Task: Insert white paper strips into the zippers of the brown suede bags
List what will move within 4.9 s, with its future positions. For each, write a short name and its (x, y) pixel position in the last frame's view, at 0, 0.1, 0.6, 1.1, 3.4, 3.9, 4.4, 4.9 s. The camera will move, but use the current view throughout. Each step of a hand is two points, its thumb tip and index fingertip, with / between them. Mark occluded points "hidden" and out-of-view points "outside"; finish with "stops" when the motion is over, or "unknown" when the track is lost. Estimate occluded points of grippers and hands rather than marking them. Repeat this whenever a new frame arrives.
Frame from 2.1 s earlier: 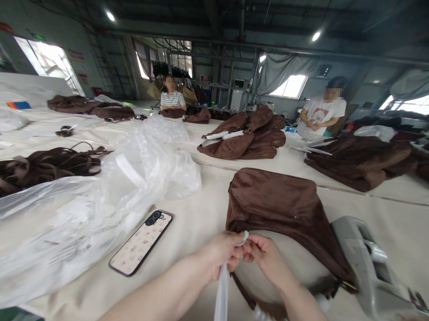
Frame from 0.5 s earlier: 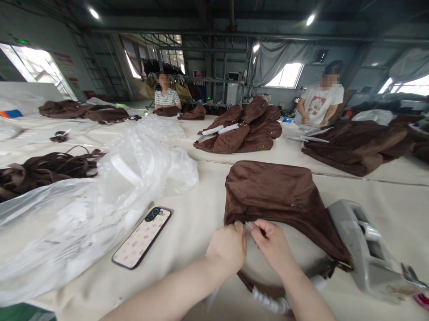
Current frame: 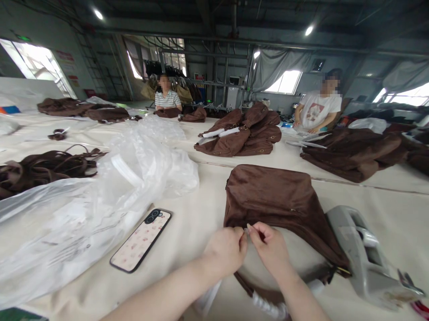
brown suede bag: (273, 201) (274, 200) (273, 201) (273, 200) (261, 198) (264, 201) (257, 197) (259, 204)
long white paper strip: (209, 294) (206, 300) (214, 292) (220, 280) hidden hidden hidden hidden
long white paper strip: hidden hidden hidden hidden hidden hidden (238, 228) (249, 234)
right hand: (249, 227)/(255, 242) (250, 229)/(259, 243) (247, 230)/(253, 245) (245, 224)/(248, 239) (246, 251)/(246, 257) unknown

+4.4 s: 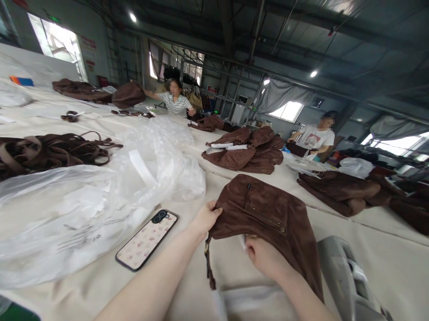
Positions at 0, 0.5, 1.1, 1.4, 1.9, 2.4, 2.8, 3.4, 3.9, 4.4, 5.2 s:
long white paper strip: (244, 241) (259, 248) (247, 260) (240, 256) (226, 247) (227, 246) (222, 270) (224, 270) (225, 266) (224, 270) (221, 275)
left hand: (226, 209)/(227, 204) (240, 216)/(239, 206) (248, 221)/(243, 224) (244, 219)/(238, 221) (244, 219)/(234, 223) (248, 222)/(236, 229) (253, 227)/(250, 246) (257, 236)/(250, 243) (257, 233)/(249, 239) (263, 245)/(254, 250) (264, 244)/(250, 257)
right hand: (244, 251)/(247, 255) (258, 234)/(254, 244) (259, 243)/(257, 253) (258, 240)/(255, 239) (258, 239)/(257, 231) (258, 244)/(262, 263) (275, 242)/(272, 238) (252, 269)/(254, 267) (257, 247)/(255, 248) (291, 237)/(290, 231) (279, 237)/(267, 226)

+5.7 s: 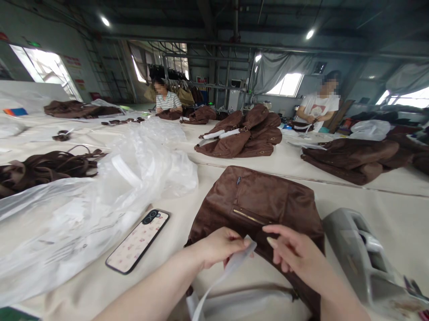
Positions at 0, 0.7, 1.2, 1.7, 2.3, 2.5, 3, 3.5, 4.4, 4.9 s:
long white paper strip: (221, 276) (222, 274) (235, 265) (240, 256) (232, 290) (233, 289) (241, 274) (240, 270) stops
left hand: (254, 240)/(252, 257) (262, 245)/(245, 261) (270, 231)/(260, 243) (271, 226)/(264, 238) (271, 240)/(270, 241) (271, 245)/(272, 244) (272, 229)/(271, 243) (266, 233)/(265, 241) (263, 232)/(264, 242) (265, 236)/(265, 244)
right hand: (273, 240)/(265, 233) (275, 243)/(268, 240) (279, 242)/(270, 229) (271, 235)/(273, 242) (272, 234)/(272, 242) (273, 229)/(271, 241) (269, 227)/(269, 238) (418, 275)/(413, 276) outside (283, 228)/(280, 234)

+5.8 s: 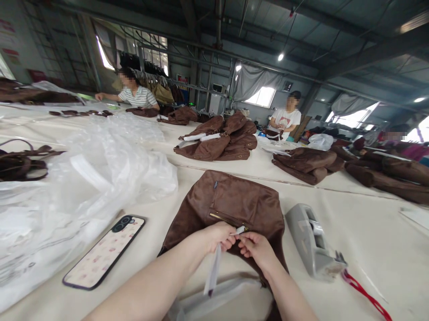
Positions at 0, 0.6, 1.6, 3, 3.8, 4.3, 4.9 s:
brown suede bag: (229, 211) (229, 211) (229, 211) (232, 215) (294, 206) (298, 215) (297, 153)
long white paper strip: (214, 265) (217, 274) (213, 268) (257, 275) (191, 201) (220, 219) hidden
left hand: (239, 231)/(236, 238) (242, 230)/(241, 240) (244, 235)/(243, 243) (200, 185)/(204, 196) unknown
right hand: (239, 238)/(237, 240) (243, 236)/(242, 241) (244, 238)/(245, 245) (278, 236)/(282, 238) (305, 169)/(293, 174) (346, 148)/(332, 162) (276, 162)/(277, 165)

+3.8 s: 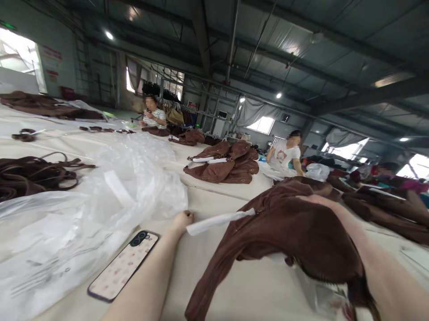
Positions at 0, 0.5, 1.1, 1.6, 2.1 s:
brown suede bag: (295, 232) (299, 241) (297, 185) (284, 186) (284, 186)
long white paper strip: (220, 220) (238, 238) hidden hidden hidden
right hand: (301, 203)/(293, 206) (330, 189)/(322, 198) (278, 191)/(279, 194) (219, 193)/(220, 182) (214, 178)/(212, 179)

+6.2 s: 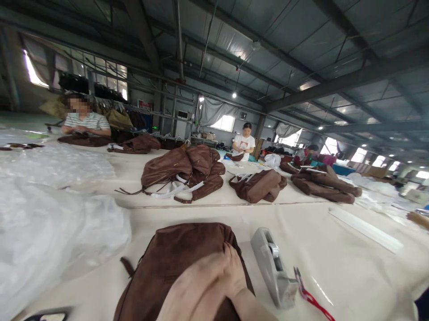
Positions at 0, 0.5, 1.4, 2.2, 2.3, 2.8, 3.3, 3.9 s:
brown suede bag: (181, 267) (191, 246) (191, 279) (183, 286) stops
small white paper piece: hidden hidden (214, 256) (197, 280) (187, 277) (198, 292) (194, 285) (193, 277)
left hand: (218, 306)/(221, 269) (192, 277)/(201, 244) (209, 261)/(209, 276) (200, 274)/(201, 280) (192, 269)/(193, 275) (206, 285)/(204, 290) (194, 287)/(193, 294) (192, 284)/(195, 289)
right hand: (220, 260)/(222, 246) (240, 219)/(241, 216) (218, 282)/(212, 265) (224, 281)/(220, 280) (211, 279)/(208, 277) (211, 273)/(210, 276) (202, 278)/(200, 283) (201, 281)/(200, 286)

